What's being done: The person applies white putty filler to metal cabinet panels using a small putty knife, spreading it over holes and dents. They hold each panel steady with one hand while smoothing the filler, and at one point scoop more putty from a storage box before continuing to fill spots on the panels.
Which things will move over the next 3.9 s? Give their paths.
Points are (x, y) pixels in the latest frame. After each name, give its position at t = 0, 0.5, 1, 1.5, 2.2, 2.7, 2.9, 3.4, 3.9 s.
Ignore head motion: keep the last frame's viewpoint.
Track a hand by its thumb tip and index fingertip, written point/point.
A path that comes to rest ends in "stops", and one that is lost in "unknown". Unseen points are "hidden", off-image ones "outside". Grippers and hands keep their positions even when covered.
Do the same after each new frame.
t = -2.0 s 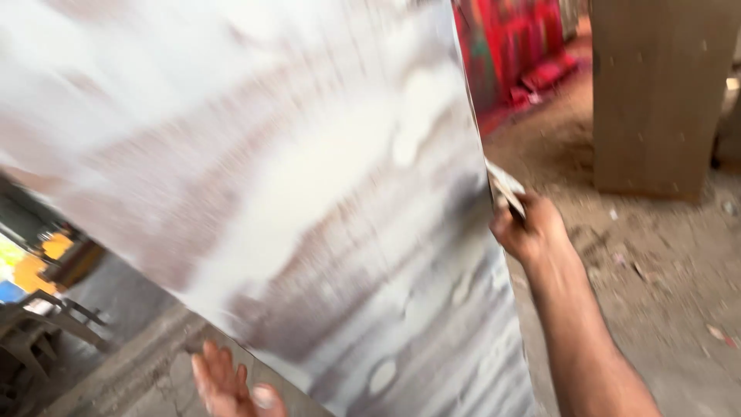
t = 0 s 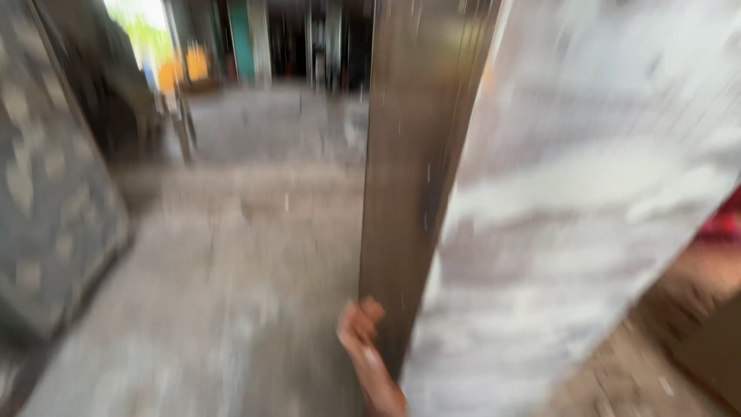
wide putty knife: hidden (393, 401) outside (261, 343) (264, 233) (343, 165) (362, 157) (419, 159) (447, 174)
left hand: (363, 341)/(348, 296) outside outside (254, 354)/(268, 366) (268, 239)/(273, 245) (345, 170)/(347, 175) (362, 160)/(365, 165) (416, 160)/(417, 164) (446, 173)/(446, 176)

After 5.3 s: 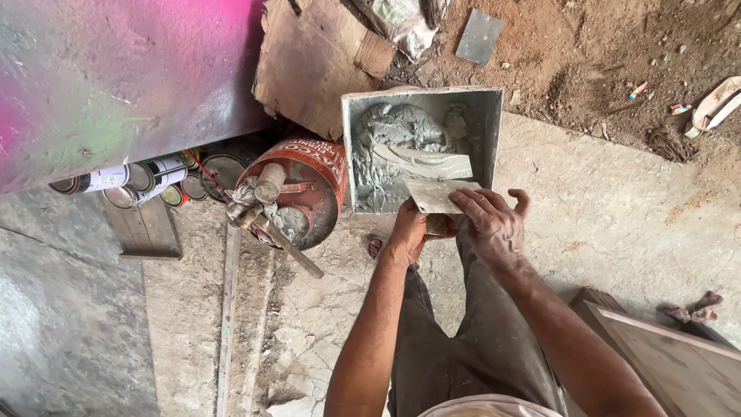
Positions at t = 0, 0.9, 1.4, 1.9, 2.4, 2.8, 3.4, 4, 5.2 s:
wide putty knife: (425, 169) (423, 167) (430, 161) (422, 168) (422, 188) (435, 153) (431, 160) (424, 147) (464, 223)
flat rectangular metal scraper plate: (440, 195) (438, 154) (450, 151) (470, 138) (483, 149) (498, 194) (452, 153) (517, 165) (468, 107)
left hand: (435, 198)/(445, 196) (436, 204)/(437, 194) (443, 194)/(445, 186) (436, 200)/(440, 194) (437, 221)/(445, 217) (448, 188)/(456, 187) (453, 202)/(459, 200) (434, 188)/(399, 158) (449, 257)/(432, 218)
right hand: (471, 216)/(454, 193) (448, 172)/(450, 161) (462, 168)/(463, 156) (477, 146)/(479, 150) (488, 148)/(514, 141) (513, 193)/(520, 175) (456, 172)/(449, 159) (511, 184)/(514, 167) (478, 95)/(471, 68)

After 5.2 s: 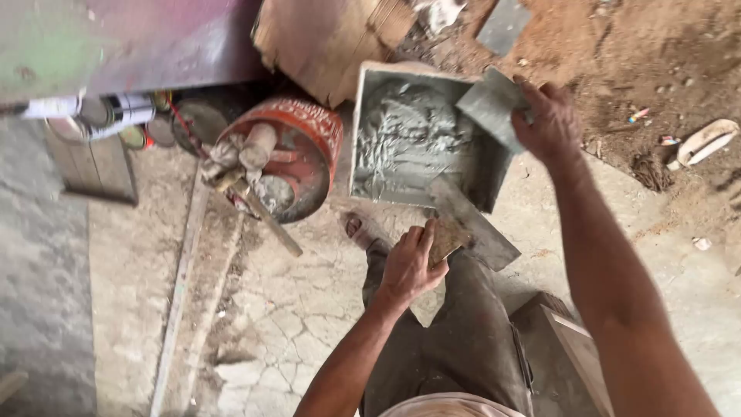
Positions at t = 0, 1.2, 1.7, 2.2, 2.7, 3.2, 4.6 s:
wide putty knife: (464, 228) (402, 190) (416, 193) (443, 195) (433, 285) outside outside
flat rectangular metal scraper plate: (497, 109) (511, 103) stops
left hand: (442, 259)/(432, 217) (332, 190)/(341, 181) (330, 199)/(343, 188) (335, 203)/(344, 190) (308, 249)/(320, 232) (379, 329)/(382, 319) outside
right hand: (512, 99)/(512, 68) (404, 205)/(398, 167) (407, 217)/(408, 187) (417, 196)/(424, 196) (447, 316)/(433, 274) outside outside

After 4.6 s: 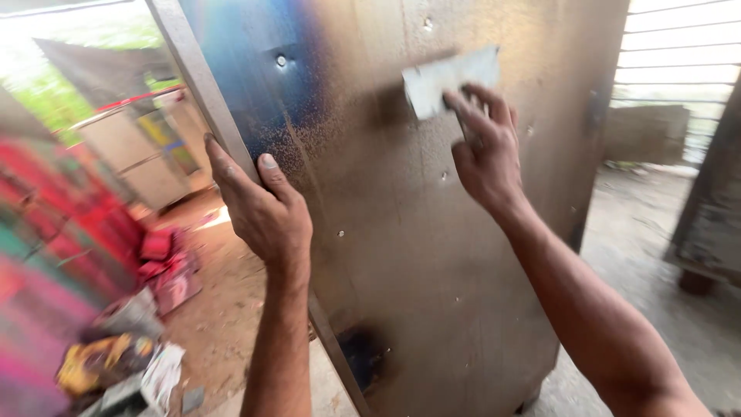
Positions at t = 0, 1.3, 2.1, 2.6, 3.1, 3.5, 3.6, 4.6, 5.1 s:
wide putty knife: (453, 88) (351, 117) (287, 100) (372, 75) (530, 49) (512, 75) (552, 12) (612, 48) (575, 24)
left hand: (268, 157)/(208, 141) (244, 163)/(207, 144) (243, 176)/(231, 163) (288, 178)/(237, 176) (366, 176)/(313, 174) (412, 166)/(374, 146) (414, 165)/(376, 146) (433, 158)/(404, 139) (436, 152)/(404, 135)
right hand: (472, 151)/(449, 100) (369, 155)/(348, 109) (350, 93)/(303, 114) (430, 63)/(383, 85) (547, 90)/(519, 63) (527, 99)/(506, 79) (554, 38)/(546, 23) (608, 35)/(605, 46) (583, 8)/(574, 2)

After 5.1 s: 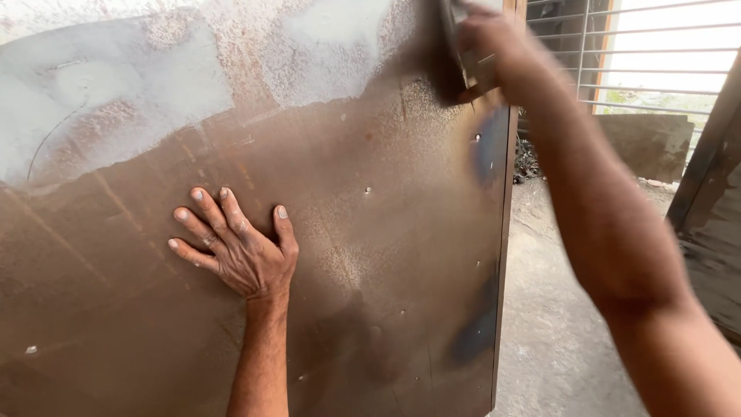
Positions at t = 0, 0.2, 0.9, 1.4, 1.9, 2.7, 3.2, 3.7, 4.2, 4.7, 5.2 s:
wide putty knife: (462, 49) (521, 11) (516, 159) (475, 166) (438, 190) (419, 164) (299, 237) (339, 234) (165, 294) (107, 293) (316, 334)
left hand: (278, 207)/(225, 190) (279, 207)/(225, 189) (274, 207)/(218, 188) (270, 206)/(214, 187) (270, 205)/(219, 186) (235, 243)/(206, 212) (147, 263)/(129, 224) (20, 310)/outside outside (0, 298)/outside outside
right hand: (465, 30)/(462, 19) outside/(508, 4) (519, 156)/(511, 110) (477, 183)/(477, 149) (448, 209)/(442, 180) (416, 202)/(425, 160) (311, 299)/(274, 265) (330, 247)/(335, 212) (187, 363)/(137, 326) (186, 331)/(117, 340) (331, 371)/(291, 365)

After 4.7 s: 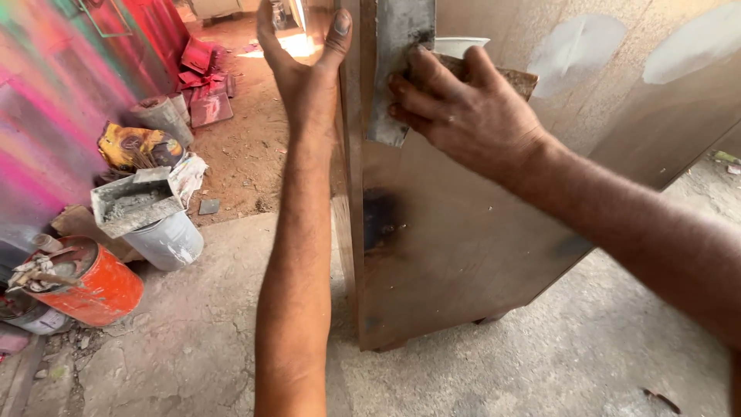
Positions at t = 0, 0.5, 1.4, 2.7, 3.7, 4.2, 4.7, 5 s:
wide putty knife: (411, 60) (545, 173) (489, 214) (384, 257) (594, 218) (526, 219) (649, 198) (621, 197)
left hand: (345, 24)/(270, 0) (317, 70)/(272, 44) (331, 160)/(263, 122) (365, 182)/(316, 151) (509, 181)/(490, 144) (515, 175)/(477, 136) (506, 176)/(456, 141) (513, 173)/(449, 144)
right hand: (464, 124)/(405, 110) (542, 208)/(508, 192) (471, 238)/(489, 207) (358, 276)/(366, 234) (579, 227)/(585, 202) (503, 238)/(525, 201) (630, 209)/(649, 185) (609, 213)/(633, 181)

